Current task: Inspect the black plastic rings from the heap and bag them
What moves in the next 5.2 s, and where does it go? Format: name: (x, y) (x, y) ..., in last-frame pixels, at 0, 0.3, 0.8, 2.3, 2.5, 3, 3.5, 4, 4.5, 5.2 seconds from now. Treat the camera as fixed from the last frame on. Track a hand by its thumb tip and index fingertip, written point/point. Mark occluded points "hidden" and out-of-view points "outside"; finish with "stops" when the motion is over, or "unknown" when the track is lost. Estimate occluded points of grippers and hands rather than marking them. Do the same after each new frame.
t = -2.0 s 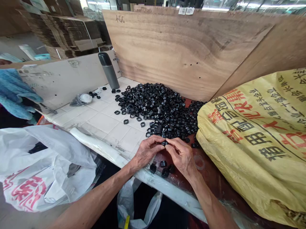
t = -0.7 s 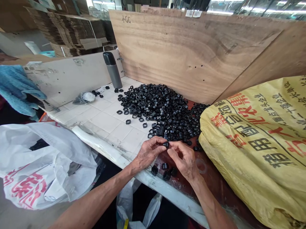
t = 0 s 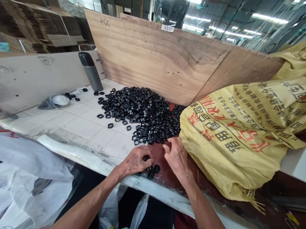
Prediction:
left hand: (152, 159)/(152, 162) (150, 147)/(150, 142) (151, 144)/(151, 146) (152, 151)/(154, 144) (154, 151)/(155, 143) (154, 150)/(156, 145) (155, 150)/(156, 145) (154, 150)/(156, 145) (153, 148)/(154, 143) (153, 151)/(157, 147)
right hand: (167, 145)/(167, 143) (176, 151)/(172, 149) (161, 150)/(158, 148) (160, 149)/(158, 143) (159, 148)/(156, 145) (158, 146)/(156, 149) (158, 147)/(156, 149) (160, 145)/(158, 156) (156, 149)/(158, 154) (156, 150)/(156, 150)

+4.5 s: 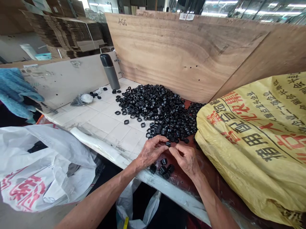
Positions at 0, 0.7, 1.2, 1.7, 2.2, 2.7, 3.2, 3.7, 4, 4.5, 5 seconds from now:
black plastic ring: hidden hidden hidden (163, 139) (167, 144) (168, 148) (168, 146) (166, 143) (168, 143) (168, 144) (168, 146)
left hand: (167, 146)/(168, 141) (168, 149)/(171, 146) (164, 142)/(162, 138) (160, 141)/(162, 137) (164, 145)/(168, 143) (165, 146)/(166, 148) (168, 148)/(168, 143) (166, 143)/(166, 139) (168, 145)/(167, 140) (169, 147)/(169, 142) (170, 148)/(169, 144)
right hand: (171, 148)/(173, 153) (171, 149)/(170, 149) (174, 146)/(172, 140) (171, 149)/(166, 140) (170, 147)/(167, 141) (170, 151)/(166, 149) (169, 150)/(168, 148) (169, 148)/(167, 143) (172, 145)/(171, 143) (171, 147)/(169, 144) (171, 145)/(173, 147)

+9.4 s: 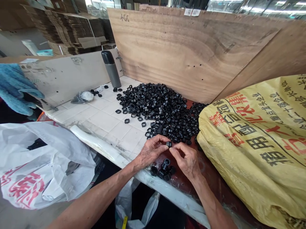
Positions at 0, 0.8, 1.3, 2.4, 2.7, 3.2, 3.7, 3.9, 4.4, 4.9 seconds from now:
left hand: (169, 146)/(170, 143) (170, 150)/(172, 147) (171, 150)/(170, 145) (167, 149)/(170, 140) (167, 148)/(167, 144) (169, 148)/(167, 149) (172, 149)/(165, 147) (172, 148)/(169, 148) (170, 148)/(169, 140) (172, 150)/(170, 143)
right hand: (172, 148)/(173, 152) (173, 145)/(172, 152) (172, 148)/(171, 149) (176, 147)/(173, 141) (181, 147)/(180, 147) (178, 144)/(176, 141) (174, 147)/(171, 144) stops

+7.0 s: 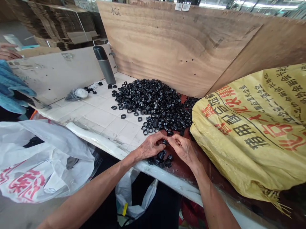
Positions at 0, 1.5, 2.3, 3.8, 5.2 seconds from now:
black plastic ring: hidden hidden hidden (160, 140) (166, 147)
left hand: (165, 145)/(170, 141) (138, 184)/(138, 182) (133, 150)/(130, 143) (159, 143)/(162, 136) (162, 147)/(164, 146)
right hand: (170, 136)/(172, 144) (149, 184)/(147, 171) (175, 149)/(177, 142) (167, 139)/(166, 135) (168, 138)/(170, 137)

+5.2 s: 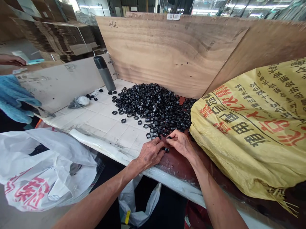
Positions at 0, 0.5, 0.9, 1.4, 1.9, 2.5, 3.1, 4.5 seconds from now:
black plastic ring: (166, 149) (161, 143) (161, 142) (158, 140) stops
left hand: (162, 149)/(164, 148) (159, 143)/(162, 139) (161, 142)/(161, 140) (159, 142)/(159, 135) stops
right hand: (167, 140)/(169, 139) (164, 141)/(163, 138) (165, 140)/(159, 136) (167, 134)/(167, 131) (162, 140)/(159, 137) (163, 140)/(159, 137) (163, 139)/(164, 137) (162, 139)/(159, 138)

